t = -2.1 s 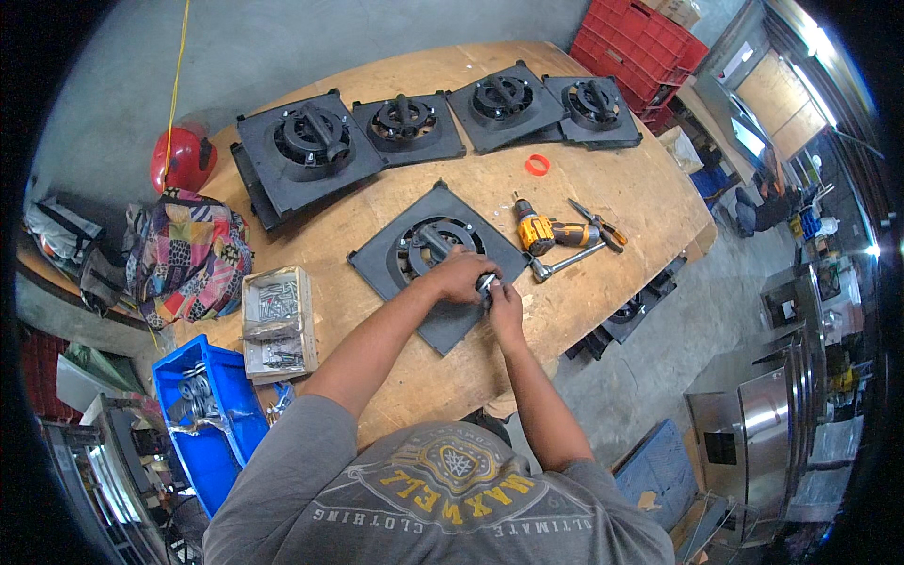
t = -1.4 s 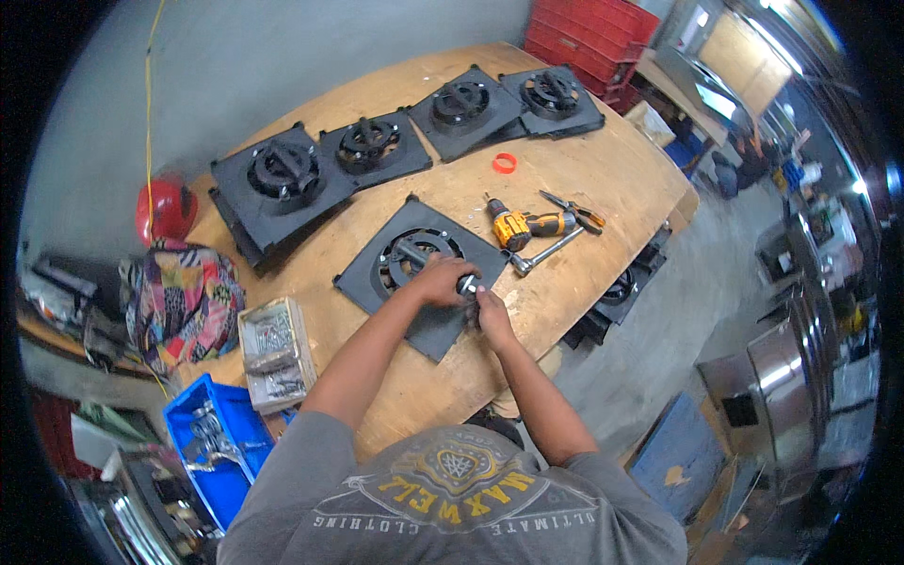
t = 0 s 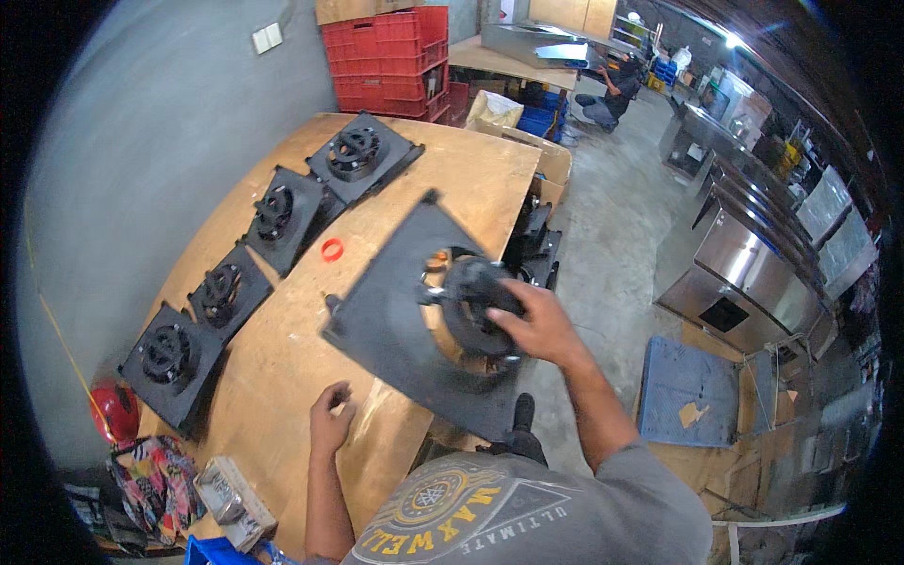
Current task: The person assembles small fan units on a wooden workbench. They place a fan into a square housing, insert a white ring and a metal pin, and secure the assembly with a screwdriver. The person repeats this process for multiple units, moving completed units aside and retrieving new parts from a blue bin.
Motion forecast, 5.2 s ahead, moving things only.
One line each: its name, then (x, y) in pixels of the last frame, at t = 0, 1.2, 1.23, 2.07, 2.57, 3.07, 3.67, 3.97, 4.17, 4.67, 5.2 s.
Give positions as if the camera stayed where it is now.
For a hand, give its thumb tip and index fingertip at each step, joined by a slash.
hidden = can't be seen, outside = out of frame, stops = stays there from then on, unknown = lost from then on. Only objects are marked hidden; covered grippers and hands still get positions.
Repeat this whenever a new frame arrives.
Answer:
black square burner housing: (441, 314) (523, 276) (523, 275) (526, 282) (526, 282) (526, 282) hidden hidden hidden hidden hidden
black square burner housing: (169, 364) (169, 364) (169, 364) (169, 364) (169, 364) (169, 364) (175, 366) (178, 361) (204, 371) (313, 423) (312, 416)
left hand: (352, 404)/(345, 385) (486, 235)/(474, 220) (487, 235)/(474, 220) (492, 218)/(477, 200) unknown
right hand: (493, 315)/(497, 286) (495, 281)/(491, 279) (495, 280)/(491, 277) (519, 330)/(518, 323) (536, 314)/(536, 310) (441, 312)/(438, 304) (430, 353)/(425, 340) (427, 352)/(422, 341) (427, 351)/(422, 341) (422, 341)/(415, 331) (425, 347)/(419, 334)

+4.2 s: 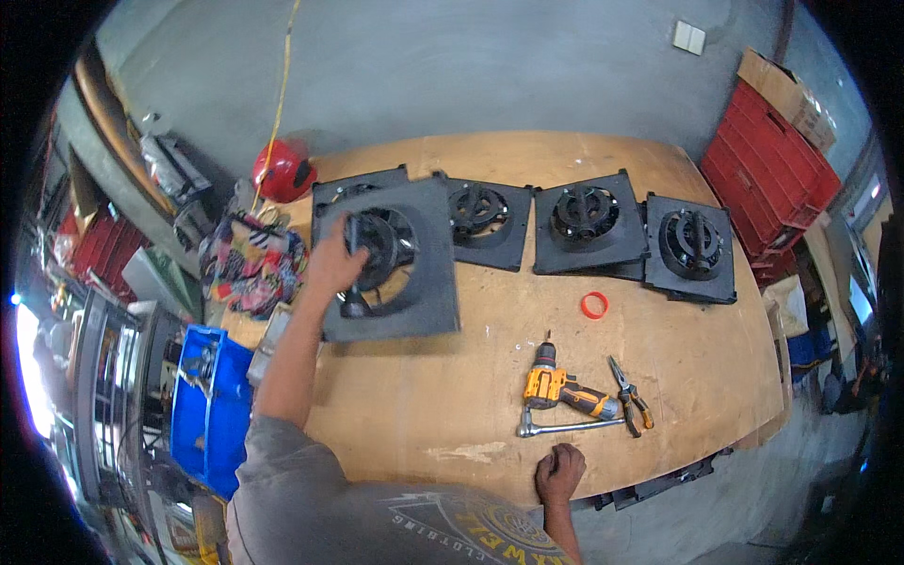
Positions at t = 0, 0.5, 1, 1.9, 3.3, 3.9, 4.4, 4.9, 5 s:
black square burner housing: (386, 260) (417, 387) (424, 380) (436, 388) (443, 383) stops
round silver metal disc: hidden hidden hidden hidden (411, 446) (431, 440) (422, 439) (385, 449) (385, 449)
left hand: (363, 253)/(343, 214) (416, 382)/(394, 353) (233, 394)/(222, 381) (229, 351)/(228, 342) (238, 421)/(241, 416) (255, 423)/(257, 418) (257, 420)/(257, 410) (210, 406)/(211, 399) (204, 405)/(206, 398)
right hand: (549, 459)/(556, 449) (557, 448)/(563, 436) (551, 454)/(561, 440) (440, 382)/(459, 369) (438, 447)/(432, 428) (458, 444)/(455, 415) (450, 442)/(451, 414) (420, 429)/(424, 398) (383, 421)/(383, 392)

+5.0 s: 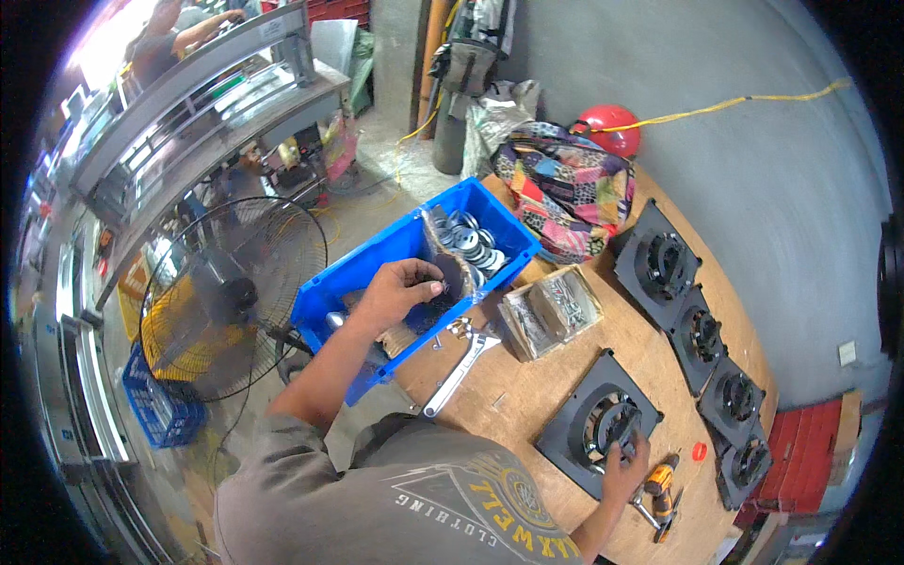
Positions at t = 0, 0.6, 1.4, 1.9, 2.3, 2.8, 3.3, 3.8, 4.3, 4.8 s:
small dark coil spring: (442, 288) (536, 369) (536, 395) (538, 380) (544, 385) (527, 377) stops
small brass nozzle fitting: hidden hidden (490, 308) (523, 370) (526, 369) (521, 373) (528, 381) stops
left hand: (440, 289)/(440, 279) (524, 371)/(531, 355) (493, 326)/(504, 309) (514, 371)/(520, 356) (517, 368)/(518, 355) (521, 363)/(532, 348) (520, 362)/(525, 358) (518, 365)/(526, 369) (523, 369)/(522, 373) (519, 369)/(526, 366)
right hand: (613, 448)/(632, 429) (527, 381)/(537, 359) (542, 387)/(541, 376) (513, 377)/(524, 365) (520, 379)/(529, 366) (517, 384)/(525, 372) (520, 387)/(526, 373) stops

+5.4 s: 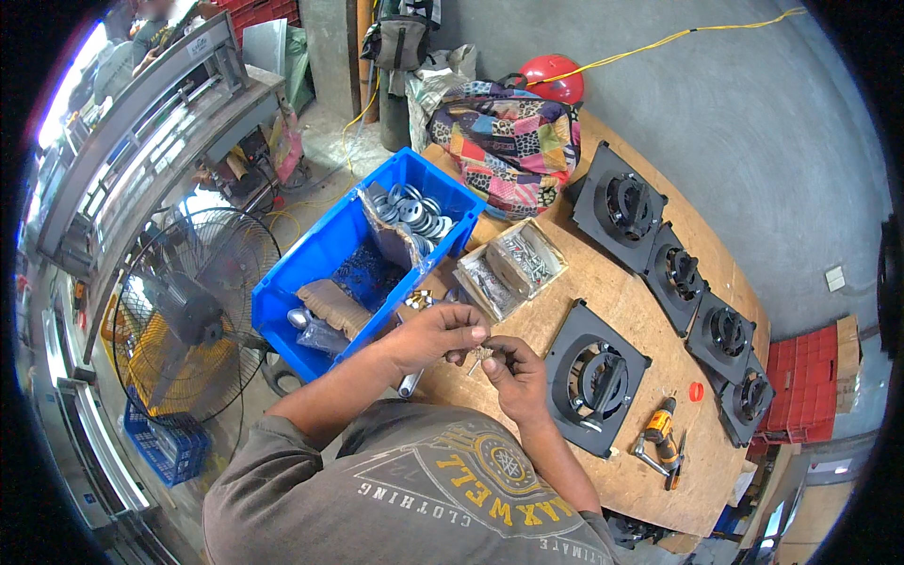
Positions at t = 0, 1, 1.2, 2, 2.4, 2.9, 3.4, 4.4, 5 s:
small dark coil spring: (483, 352) (484, 350) (483, 351) (480, 353) (480, 353) (506, 355) (482, 349) (471, 331) (468, 336)
small brass nozzle fitting: (489, 353) (493, 351) (492, 352) (487, 354) (487, 354) (493, 346) (494, 351) (494, 336) (486, 338)
left hand: (481, 335)/(485, 336) (480, 339)/(490, 331) (480, 343)/(483, 337) (479, 340)/(489, 339) (477, 339)/(483, 340) (383, 274)/(375, 255) (481, 362)/(476, 345) (476, 330)/(472, 331) (478, 326)/(471, 340)
right hand: (483, 361)/(484, 345) (484, 359)/(487, 343) (483, 361)/(487, 345) (480, 362)/(485, 346) (479, 363)/(483, 347) (487, 357)/(489, 343) (488, 358)/(489, 340) (494, 343)/(499, 327) (485, 350)/(489, 334)

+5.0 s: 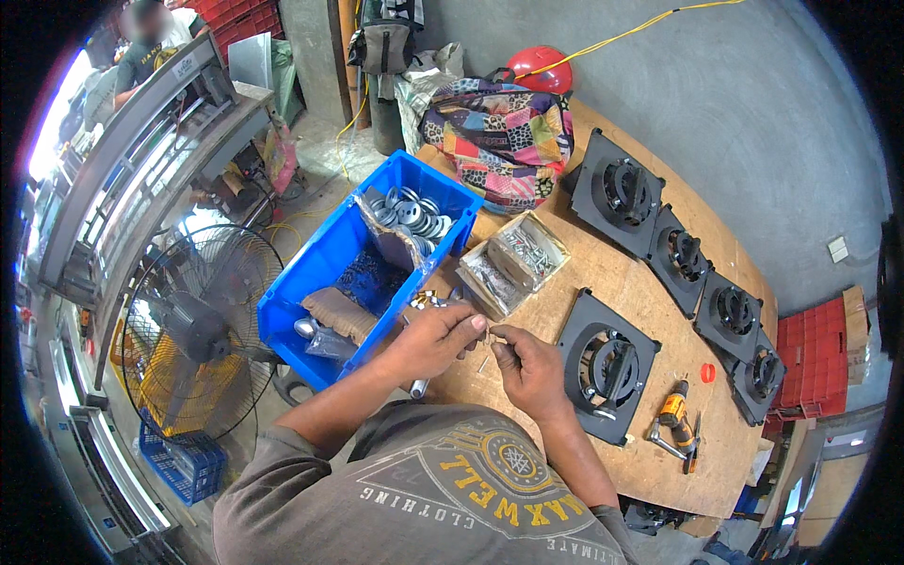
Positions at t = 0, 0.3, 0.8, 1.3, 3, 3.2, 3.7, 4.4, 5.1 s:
small dark coil spring: (475, 333) (469, 343) (483, 345) (469, 351) hidden hidden hidden hidden hidden
small brass nozzle fitting: (493, 333) (488, 345) (498, 346) (508, 345) (513, 371) (523, 376) (459, 340) (487, 347) (480, 321)
small dark coil spring: hidden hidden hidden hidden hidden (369, 290) (448, 343) (457, 352) hidden
left hand: (483, 323)/(478, 337) (475, 319)/(473, 355) (490, 358)/(491, 333) (467, 341)/(473, 323) (369, 302)/(372, 296) (372, 294)/(369, 286) (453, 350)/(457, 332) (461, 336)/(470, 334) (467, 335)/(465, 319)
right hand: (492, 346)/(495, 330) (491, 355)/(490, 338) (494, 352)/(494, 337) (505, 352)/(509, 338) (507, 371)/(508, 367) (516, 374)/(518, 370) (465, 348)/(468, 341) (482, 356)/(482, 343) (481, 325)/(490, 329)

